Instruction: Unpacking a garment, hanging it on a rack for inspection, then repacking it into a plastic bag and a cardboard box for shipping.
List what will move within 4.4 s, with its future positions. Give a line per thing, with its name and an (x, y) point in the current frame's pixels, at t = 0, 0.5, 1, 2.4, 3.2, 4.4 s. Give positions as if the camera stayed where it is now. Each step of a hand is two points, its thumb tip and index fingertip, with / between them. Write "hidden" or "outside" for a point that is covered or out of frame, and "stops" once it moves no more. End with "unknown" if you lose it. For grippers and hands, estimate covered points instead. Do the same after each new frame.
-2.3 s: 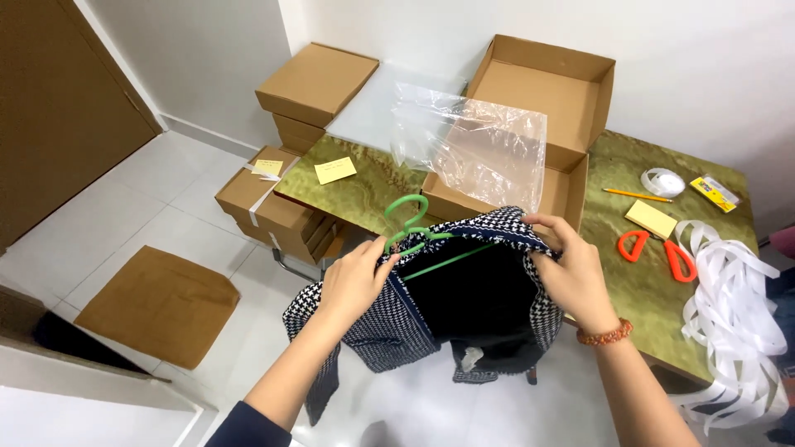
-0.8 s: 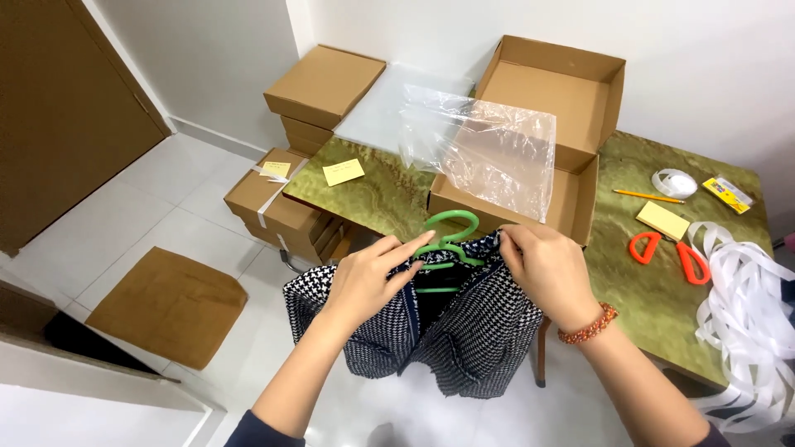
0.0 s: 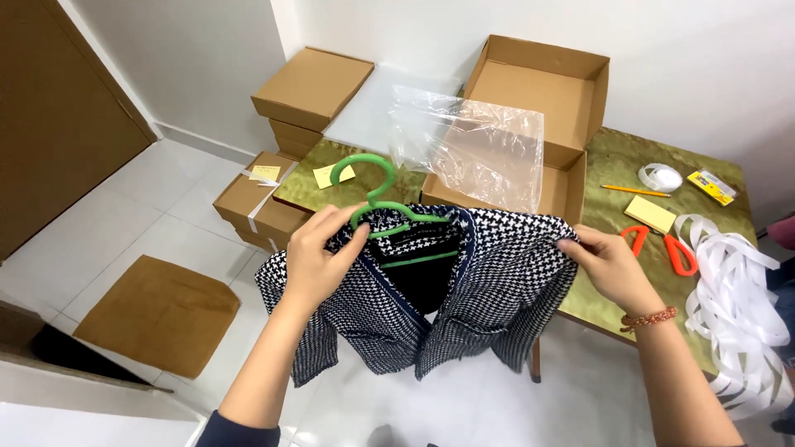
black and white houndstooth jacket: (422, 288) (428, 297) (420, 289) outside outside outside
green plastic hanger: (379, 209) (391, 212) (446, 208) outside outside hidden
left hand: (365, 227)/(369, 207) (373, 228)/(379, 207) (407, 238)/(412, 206) (716, 391)/(714, 375) outside outside
right hand: (561, 247)/(556, 248) (542, 236)/(546, 214) (520, 253)/(524, 237) outside outside outside

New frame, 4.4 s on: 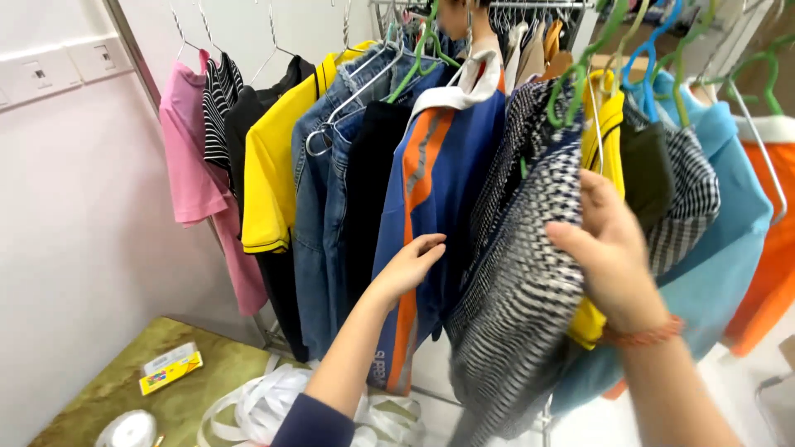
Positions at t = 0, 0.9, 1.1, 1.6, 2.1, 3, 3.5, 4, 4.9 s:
black and white houndstooth jacket: (519, 261) (475, 233) (476, 236) (474, 229) (472, 210) (465, 200) (465, 200) hidden hidden
green plastic hanger: (574, 81) (512, 56) (516, 65) (512, 58) (512, 32) hidden hidden hidden hidden
left hand: (443, 247)/(446, 237) (436, 217)/(437, 205) (435, 217)/(438, 203) (438, 213)/(442, 201) (431, 213)/(437, 200) (461, 324)/(453, 315) outside outside unknown
right hand: (547, 226)/(563, 172) (487, 159)/(500, 123) (490, 167)/(502, 136) (486, 177)/(500, 137) (491, 126)/(507, 96) (423, 201)/(431, 207) outside outside outside

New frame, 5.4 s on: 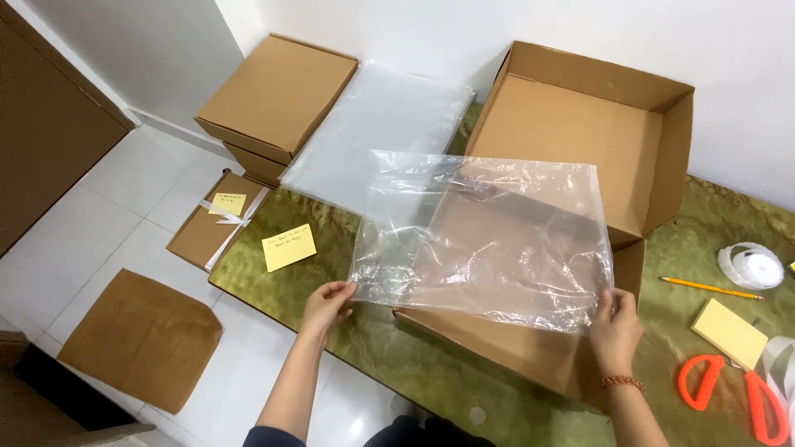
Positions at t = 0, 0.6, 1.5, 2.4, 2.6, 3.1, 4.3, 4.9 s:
clear plastic bag: (482, 238) (481, 245) (468, 257) (456, 279) (481, 293) (475, 295) (341, 314) (332, 315)
left hand: (355, 286)/(350, 285) (376, 197)/(371, 205) (348, 203)/(354, 195) (279, 214)/(282, 212) (415, 239)/(414, 231) (597, 348)/(601, 328) (414, 239)/(417, 243) (414, 236)/(416, 244)
right hand: (608, 294)/(606, 295) (595, 297)/(605, 280) (591, 281)/(585, 284) (576, 284)/(576, 277) (578, 279)/(582, 267) (599, 283)/(580, 268) (424, 237)/(427, 233) (427, 237)/(420, 235)

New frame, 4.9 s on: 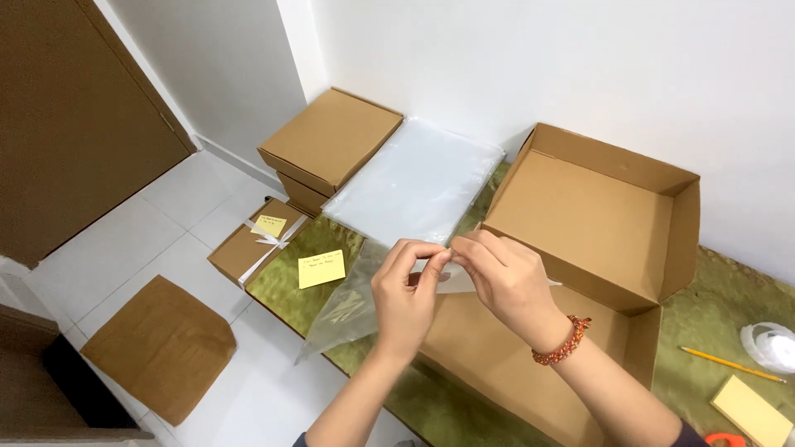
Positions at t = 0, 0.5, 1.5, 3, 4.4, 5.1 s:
clear plastic bag: (379, 292) (379, 298) (403, 286) (479, 291) (426, 206) (422, 226)
left hand: (446, 250)/(447, 256) (440, 248)/(448, 262) (362, 234)/(369, 248) (407, 300)/(396, 287) (345, 216)/(350, 217) (363, 198)/(361, 191)
right hand: (456, 253)/(450, 251) (450, 254)/(449, 257) (483, 263)/(480, 267) (544, 249)/(516, 250) (448, 240)/(453, 236) (453, 257)/(456, 250)

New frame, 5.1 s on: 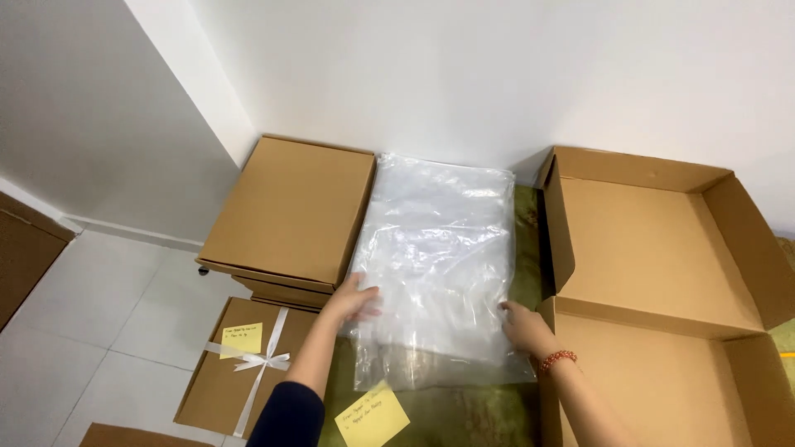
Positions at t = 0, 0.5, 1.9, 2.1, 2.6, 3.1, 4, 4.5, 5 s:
clear plastic bag: (437, 279) (455, 240) (427, 252) (431, 251) (423, 253) stops
brown cardboard mailer box: (658, 313) (658, 313) (658, 313) (658, 313) (635, 313) (606, 308) (624, 304) (691, 352) outside
left hand: (378, 290)/(362, 273) (385, 227)/(398, 193) (350, 321)/(329, 298) (378, 335)/(336, 305) (518, 355)/(508, 346) (547, 390)/(531, 363) (562, 382)/(533, 357) (636, 399)/(572, 352) outside
right hand: (505, 324)/(498, 308) (521, 287)/(519, 265) (463, 331)/(474, 301) (467, 316)/(473, 286) outside outside outside outside outside

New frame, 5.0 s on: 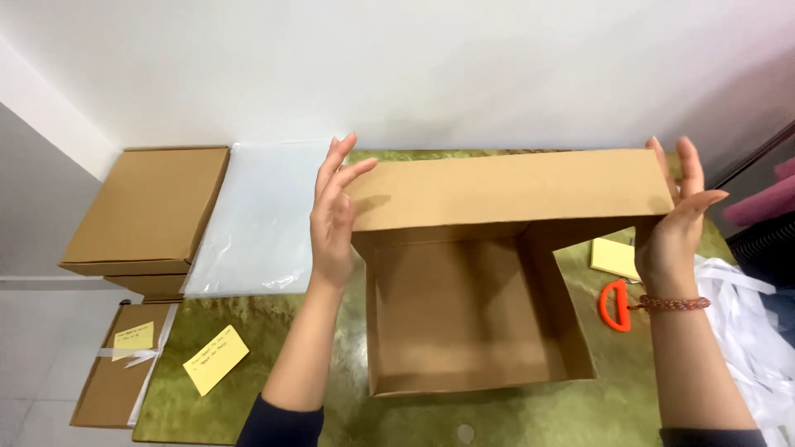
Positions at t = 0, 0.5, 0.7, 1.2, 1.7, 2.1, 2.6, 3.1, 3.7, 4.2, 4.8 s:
brown cardboard mailer box: (491, 261) (500, 244) (476, 225) (465, 228) (461, 234) (458, 242) (465, 210) (456, 222) (467, 222) (455, 225) (454, 232)
left hand: (344, 197)/(375, 165) (379, 208)/(411, 204) (376, 226)/(376, 207) (369, 254)/(366, 245) (363, 251)/(362, 248) (356, 260)/(352, 253) (314, 211)/(335, 202) (349, 195)/(321, 180) (350, 189)/(321, 150) (344, 208)/(330, 156) (338, 209)/(313, 171)
right hand: (721, 194)/(682, 141) (694, 220)/(632, 194) (616, 245)/(584, 235) (575, 271)/(572, 259) (563, 254)/(560, 256) (560, 257)/(538, 265) (627, 204)/(572, 204) (579, 198)/(594, 184) (583, 204)/(593, 161) (583, 208)/(601, 156) (594, 221)/(606, 186)

